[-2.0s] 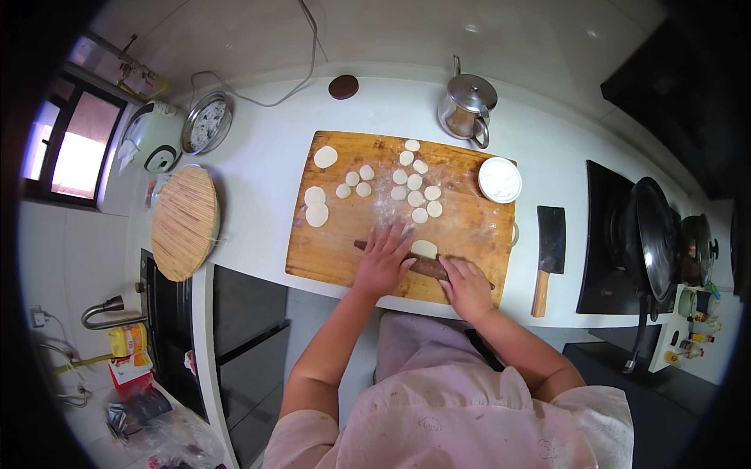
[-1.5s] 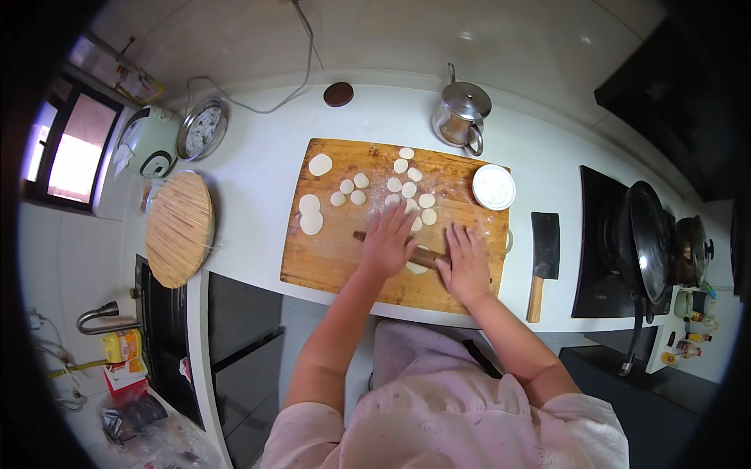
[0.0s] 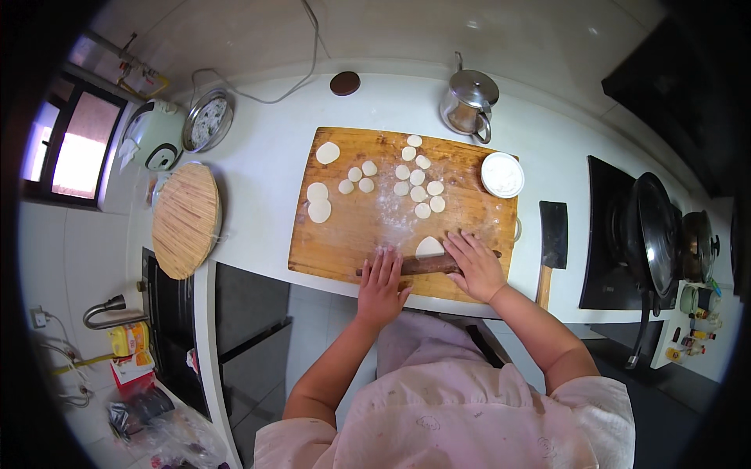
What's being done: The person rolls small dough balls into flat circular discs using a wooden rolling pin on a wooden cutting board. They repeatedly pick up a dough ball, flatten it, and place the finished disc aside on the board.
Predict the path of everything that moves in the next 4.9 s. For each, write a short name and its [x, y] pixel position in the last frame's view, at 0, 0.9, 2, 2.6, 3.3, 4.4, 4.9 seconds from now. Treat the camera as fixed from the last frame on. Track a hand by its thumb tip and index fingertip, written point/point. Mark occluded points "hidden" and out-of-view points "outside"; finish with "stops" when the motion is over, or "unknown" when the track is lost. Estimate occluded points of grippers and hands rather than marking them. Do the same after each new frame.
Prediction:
dark wooden rolling pin: [428, 264] [432, 282] [432, 282] [430, 283] [439, 291] [436, 245] [432, 244]
flat dough disc: [429, 250] [431, 249] [320, 224] stops
flat dough disc: [317, 193] [317, 193] [316, 193] [335, 206] [368, 227] [436, 260] [436, 260]
left hand: [408, 285]/[397, 250] [426, 247]/[418, 243] [315, 196]/[309, 197] [366, 216]/[365, 212] [379, 265]/[379, 233] [414, 242]/[403, 207] [402, 245]/[390, 212]
right hand: [449, 276]/[446, 241] [459, 291]/[453, 270] [462, 290]/[452, 270] [458, 292]/[450, 271] [466, 297]/[455, 279] [452, 238]/[462, 206] [443, 238]/[452, 202]

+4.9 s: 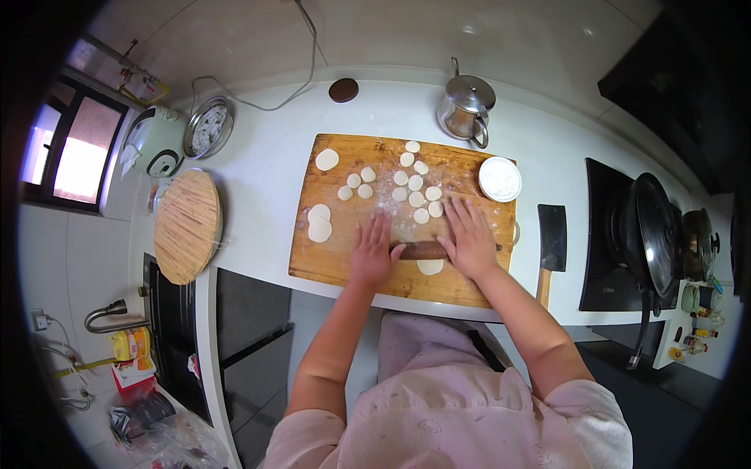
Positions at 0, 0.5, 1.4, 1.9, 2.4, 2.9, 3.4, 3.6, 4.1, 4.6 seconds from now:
dark wooden rolling pin: [431, 250] [435, 251] [427, 284] [415, 247] [415, 283] [421, 288] stops
flat dough disc: [431, 264] [431, 264] [431, 264] [431, 264] [402, 260] [401, 270] [332, 218] [311, 185] stops
small round dough piece: [345, 193] [345, 193] [345, 193] [345, 193] [345, 193] [345, 193] [345, 193] [345, 193] [369, 217] hidden
left hand: [401, 251]/[388, 218] [418, 244]/[415, 211] [403, 282]/[388, 249] [383, 236]/[365, 207] [401, 272]/[392, 250] [409, 260]/[405, 258] [332, 217]/[333, 212] [314, 197]/[313, 189] [377, 217]/[372, 209] [404, 251]/[405, 221]
right hand: [441, 243]/[450, 207] [459, 258]/[475, 223] [449, 298]/[442, 277] [426, 236]/[428, 208] [438, 298]/[430, 273] [448, 296]/[437, 277] [451, 295]/[439, 276] unknown

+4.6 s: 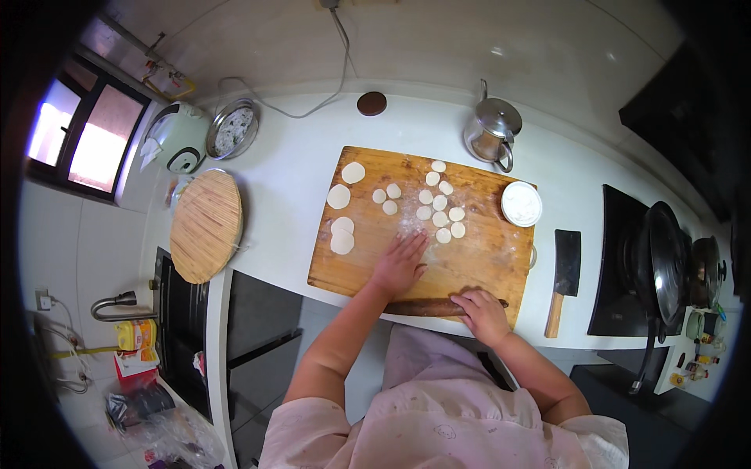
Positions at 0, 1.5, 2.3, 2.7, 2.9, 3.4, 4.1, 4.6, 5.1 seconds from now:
dark wooden rolling pin: [440, 307] [445, 308] [443, 253] [440, 255] [440, 265] [445, 294] [449, 291] [444, 291] [443, 292]
left hand: [423, 267]/[426, 237] [427, 287]/[438, 258] [416, 254]/[403, 222] [411, 256]/[397, 226] [412, 264]/[403, 234] [433, 263]/[434, 257] [413, 307]/[411, 276] [415, 304]/[405, 271] [414, 307]/[405, 271]
right hand: [462, 316]/[454, 298] [466, 315]/[456, 298] [453, 250]/[459, 219] [447, 251]/[453, 218] [450, 266]/[456, 232] [463, 303]/[455, 285] [465, 299]/[458, 276] [454, 303]/[454, 267] [454, 304]/[455, 267]

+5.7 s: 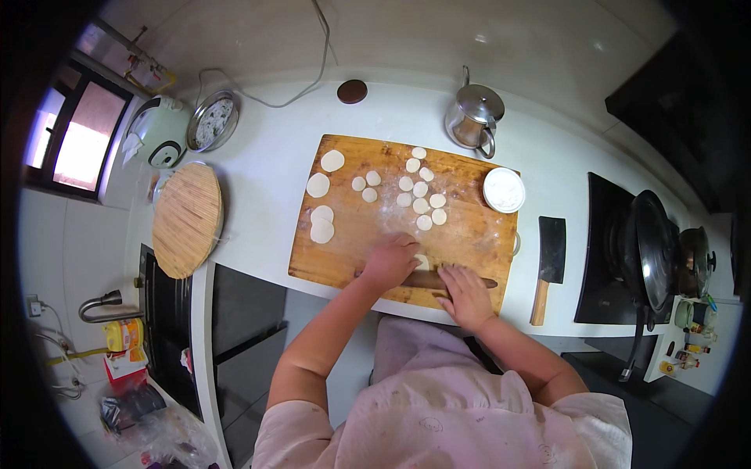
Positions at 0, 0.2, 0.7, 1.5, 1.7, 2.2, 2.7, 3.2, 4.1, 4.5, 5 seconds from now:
dark wooden rolling pin: [427, 279] [429, 288] [427, 271] [429, 249] [429, 257] [424, 247] [422, 284] stops
small round dough piece: [419, 263] [416, 270] [421, 258] [421, 258] [421, 258] [421, 258] [422, 257] [374, 233] [328, 203] stops
small round dough piece: [370, 195] [370, 195] [370, 195] [370, 195] [370, 195] [370, 195] [370, 195] [370, 195] [403, 249] [395, 237] [402, 247]
left hand: [417, 264]/[417, 247] [417, 256]/[413, 250] [392, 273]/[387, 247] [403, 246]/[392, 212] [403, 256]/[394, 222] [389, 241]/[379, 212] [416, 252]/[412, 238] [364, 230]/[363, 222] [398, 261]/[403, 242] [395, 248]/[396, 238] [394, 269]/[401, 237]
right hand: [441, 299]/[440, 269] [445, 299]/[438, 279] [443, 286]/[439, 261] [440, 249]/[450, 214] [443, 262]/[452, 226] [434, 238]/[441, 207] [444, 297]/[441, 276] stops

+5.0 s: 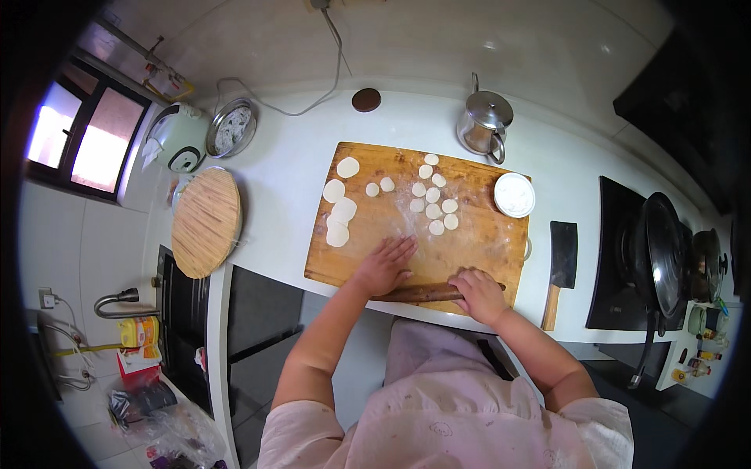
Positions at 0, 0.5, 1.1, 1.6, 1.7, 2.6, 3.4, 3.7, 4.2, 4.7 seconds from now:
dark wooden rolling pin: [437, 292] [445, 287] [426, 251] [424, 248] [424, 254] [433, 294] [432, 255] [433, 246] [437, 280] [438, 282]
small round dough piece: [416, 252] [423, 262] [423, 262] [423, 262] [423, 262] [429, 256] [430, 259] [430, 259] [430, 255] [434, 261]
left hand: [408, 274]/[415, 243] [408, 278]/[412, 249] [393, 248]/[376, 220] [394, 247]/[377, 220] [394, 253]/[382, 226] [406, 266]/[413, 261] [408, 281]/[396, 251] [411, 256]/[395, 228] [425, 255]/[417, 242] [423, 258]/[416, 253]
right hand: [458, 301]/[452, 283] [466, 294]/[455, 275] [435, 241]/[441, 211] [434, 241]/[438, 209] [437, 251]/[441, 219] [452, 303]/[443, 286] [446, 270]/[443, 236] [444, 244]/[449, 210] [458, 289]/[452, 269] [458, 292]/[453, 272]

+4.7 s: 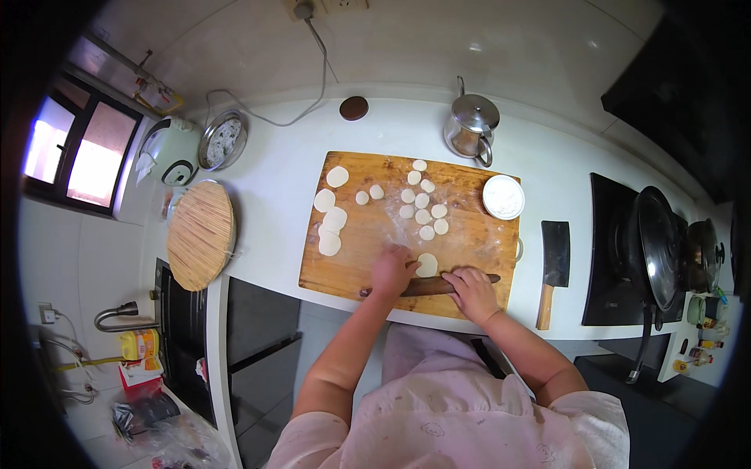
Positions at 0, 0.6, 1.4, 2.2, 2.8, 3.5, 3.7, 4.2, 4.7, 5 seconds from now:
dark wooden rolling pin: [431, 285] [430, 285] [422, 261] [418, 263] [425, 287] [421, 259] [421, 247] [423, 279] [424, 276] [422, 284]
small round dough piece: [426, 265] [416, 263] [415, 261] [415, 261] [418, 260] [418, 260] [418, 260] [419, 281] [421, 273] [405, 265]
left hand: [415, 263]/[408, 258] [408, 272]/[408, 268] [397, 273]/[385, 241] [396, 273]/[377, 244] [416, 255]/[412, 246] [397, 267]/[385, 238] [399, 247]/[385, 218] [420, 276]/[424, 248] [416, 284]/[424, 266] [400, 258]/[403, 252]
right hand: [451, 295]/[445, 275] [451, 294]/[443, 274] [435, 262]/[436, 230] [430, 263]/[431, 230] [442, 298]/[435, 276] [434, 261]/[433, 235] [433, 239]/[439, 207] [439, 301]/[440, 270] [444, 287]/[437, 266] [442, 293]/[434, 274]

